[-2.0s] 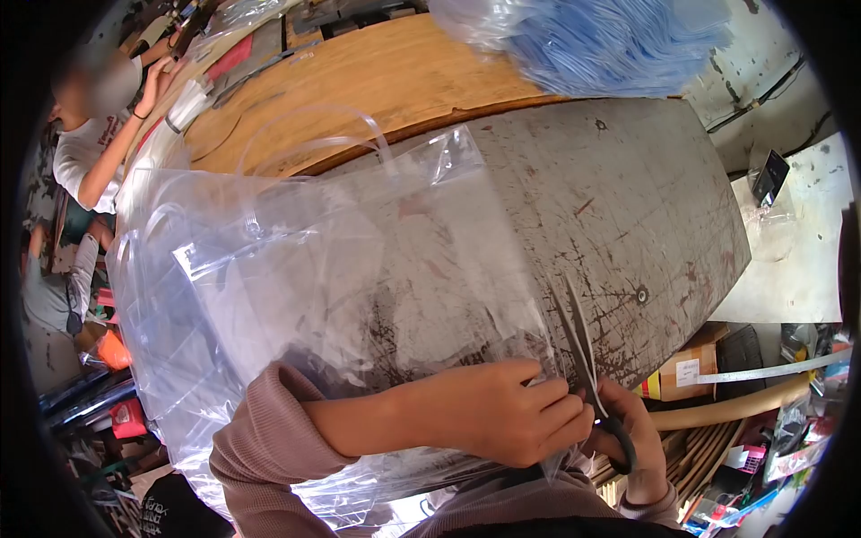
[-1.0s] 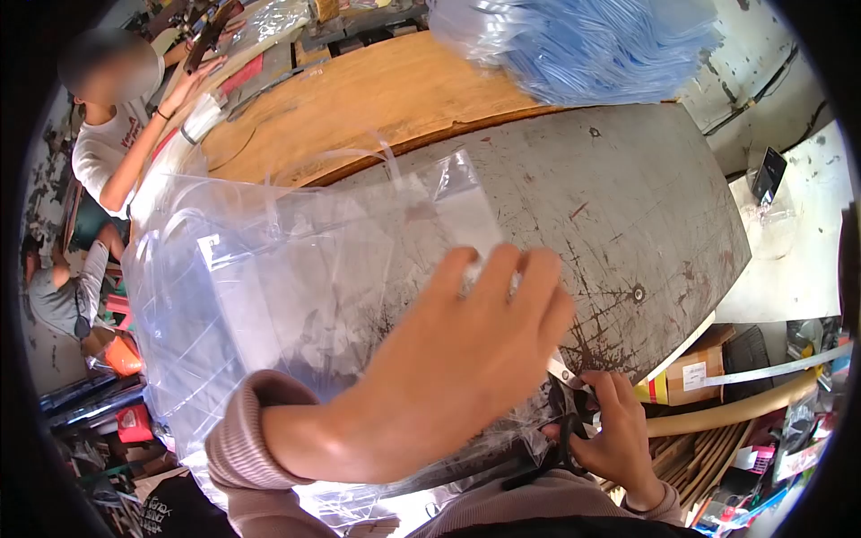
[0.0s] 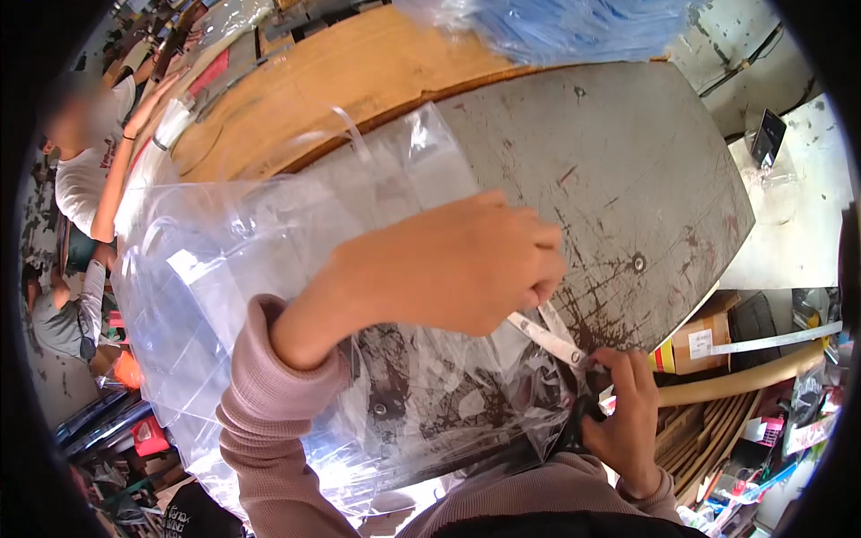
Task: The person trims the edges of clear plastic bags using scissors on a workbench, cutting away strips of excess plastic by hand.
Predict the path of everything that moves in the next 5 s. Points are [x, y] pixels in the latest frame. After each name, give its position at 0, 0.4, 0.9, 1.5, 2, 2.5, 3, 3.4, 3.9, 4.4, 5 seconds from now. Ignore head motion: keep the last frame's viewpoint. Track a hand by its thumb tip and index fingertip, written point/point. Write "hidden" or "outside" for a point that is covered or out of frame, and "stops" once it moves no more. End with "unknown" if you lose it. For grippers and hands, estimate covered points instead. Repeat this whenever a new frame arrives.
left hand: [530, 304]/[523, 297] [527, 296]/[547, 285] [503, 208]/[498, 181] [501, 194]/[517, 157] [503, 193]/[526, 155] [504, 198]/[526, 166] [502, 195]/[522, 164] [503, 194]/[521, 166] [503, 195]/[520, 166] [504, 207]/[523, 178] [506, 204]/[524, 175]
right hand: [584, 406]/[596, 356] [573, 392]/[592, 353] [561, 427]/[563, 384] [560, 435]/[568, 379] [555, 428]/[564, 377] [548, 418]/[561, 376] [546, 417]/[557, 372] [548, 420]/[560, 379] [556, 418]/[566, 372] [548, 414]/[556, 373] [545, 408]/[561, 373]

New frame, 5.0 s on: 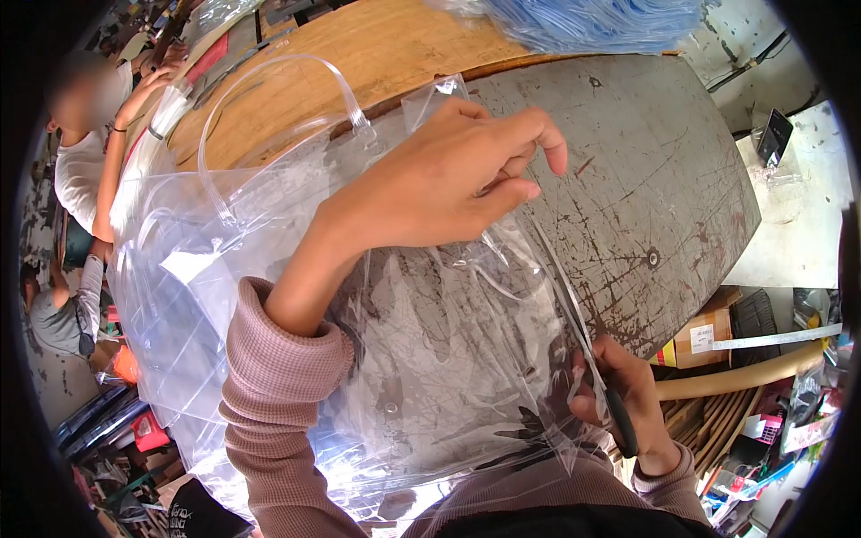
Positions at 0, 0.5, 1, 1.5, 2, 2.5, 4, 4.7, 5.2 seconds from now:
left hand: [530, 195]/[551, 165] [530, 196]/[556, 167] [532, 197]/[555, 162] [532, 195]/[556, 160] [532, 191]/[556, 159] [533, 199]/[559, 168] [528, 192]/[553, 161] [528, 184]/[553, 146] [530, 185]/[557, 132]

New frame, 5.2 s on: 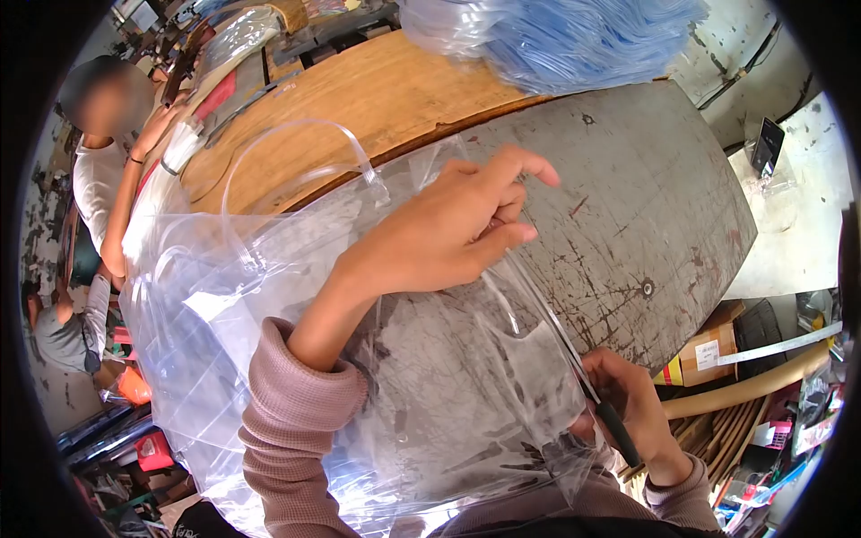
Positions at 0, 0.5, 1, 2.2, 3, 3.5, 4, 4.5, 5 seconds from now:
black-handled metal scissors: [581, 377] [579, 372] [577, 371] [590, 392] [613, 282] stops
clear plastic bag with handles: [401, 342] [403, 344] [406, 342] [419, 369] [391, 392] [390, 378] [384, 377] [376, 373] [395, 385]
left hand: [524, 234]/[548, 183] [532, 230]/[551, 176] [521, 214]/[543, 157] [543, 222]/[562, 159] [530, 418]/[556, 402] [537, 427]/[548, 418] [532, 423]/[546, 413] [525, 415]/[541, 406] [537, 430]/[554, 417]
right hand: [563, 425]/[575, 383] [559, 424]/[571, 385] [554, 419]/[566, 381] [570, 445]/[585, 394] [615, 343]/[640, 294] [543, 375]/[546, 351] [542, 357]/[547, 350] [540, 340]/[538, 328] [765, 275]/[763, 266]

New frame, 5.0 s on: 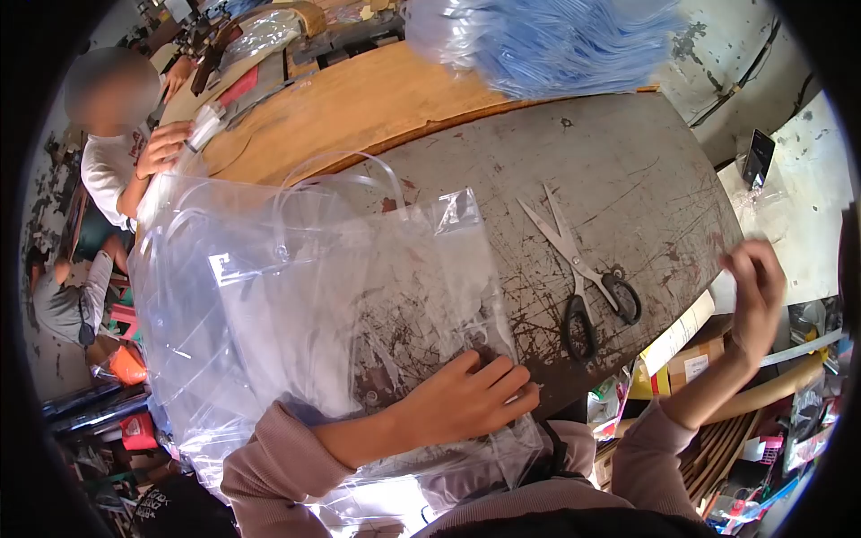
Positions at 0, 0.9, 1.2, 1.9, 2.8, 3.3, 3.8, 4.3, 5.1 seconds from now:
black-handled metal scissors: [579, 265] [579, 265] [579, 265] [579, 265] [602, 318] [586, 385] [577, 381] [583, 388] [584, 389]
clear plastic bag with handles: [370, 343] [383, 368] [431, 383] [435, 391] [435, 394] [436, 399] [434, 398] [438, 388] [449, 387]
left hand: [504, 401]/[521, 388] [505, 352]/[503, 338] [523, 335]/[497, 320] [534, 326]/[516, 317] [489, 273]/[461, 264] [497, 294]/[477, 282] [493, 293]/[475, 283] [482, 270]/[459, 255] [491, 264]/[457, 261]
right hand: [736, 255]/[732, 247] [507, 368]/[524, 336] [540, 370]/[533, 357] [547, 345]/[544, 348] [612, 359]/[613, 309] [573, 440]/[596, 384] [562, 438]/[587, 382] [595, 450]/[577, 396] [570, 446]/[578, 384]

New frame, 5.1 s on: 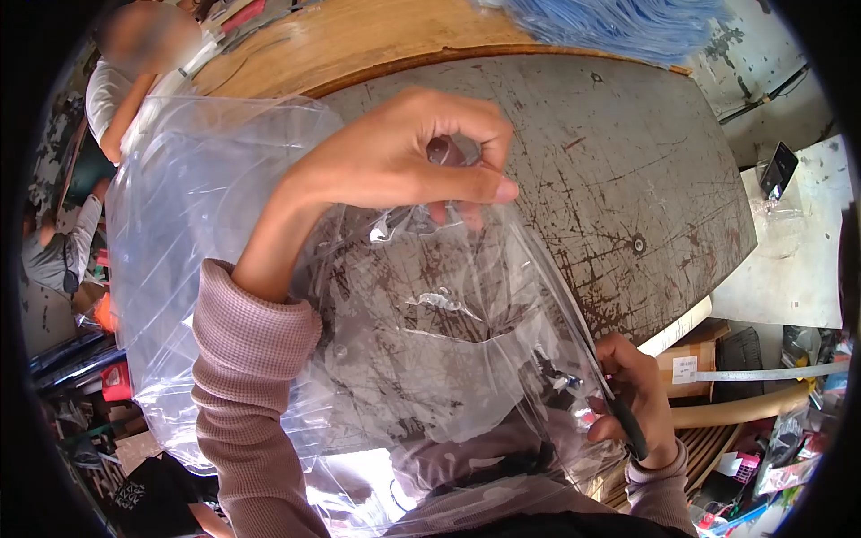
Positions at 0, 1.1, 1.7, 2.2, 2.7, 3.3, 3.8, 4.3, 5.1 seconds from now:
black-handled metal scissors: [597, 371] [595, 365] [596, 364] [595, 363] [593, 360] [586, 357] stops
left hand: [510, 195]/[466, 186] [515, 197]/[473, 192] [516, 200]/[479, 192] [522, 208]/[481, 201] [521, 209]/[484, 204] [518, 212]/[486, 203] [518, 208]/[486, 200] [511, 210]/[503, 159] [516, 177]/[510, 120]
right hand: [575, 440]/[587, 365] [579, 442]/[585, 359] [578, 439]/[580, 365] [574, 438]/[580, 361] [574, 437]/[577, 357] [567, 435]/[570, 352] [576, 436]/[568, 361] stops

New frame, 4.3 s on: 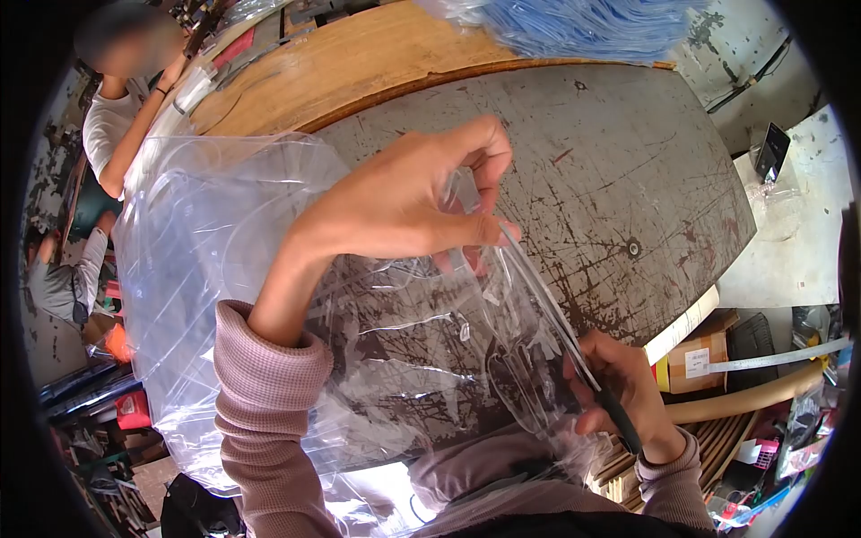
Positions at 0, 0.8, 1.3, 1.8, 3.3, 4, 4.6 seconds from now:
black-handled metal scissors: [580, 363] [580, 364] [580, 358] [580, 356] [570, 340] [569, 332] [567, 325]
clear plastic bag with handles: [433, 369] [427, 364] [422, 364] [419, 362] [415, 362] stops
left hand: [500, 231]/[489, 184] [502, 201]/[492, 146] [495, 198]/[492, 140] [494, 192]/[488, 131] [472, 232]/[449, 209] [469, 223]/[442, 206] [466, 224]/[450, 203]
right hand: [566, 436]/[566, 367] [565, 444]/[565, 366] [573, 441]/[564, 363] [569, 441]/[562, 363] [558, 424]/[555, 343] [557, 413]/[553, 331] [544, 408]/[550, 311]

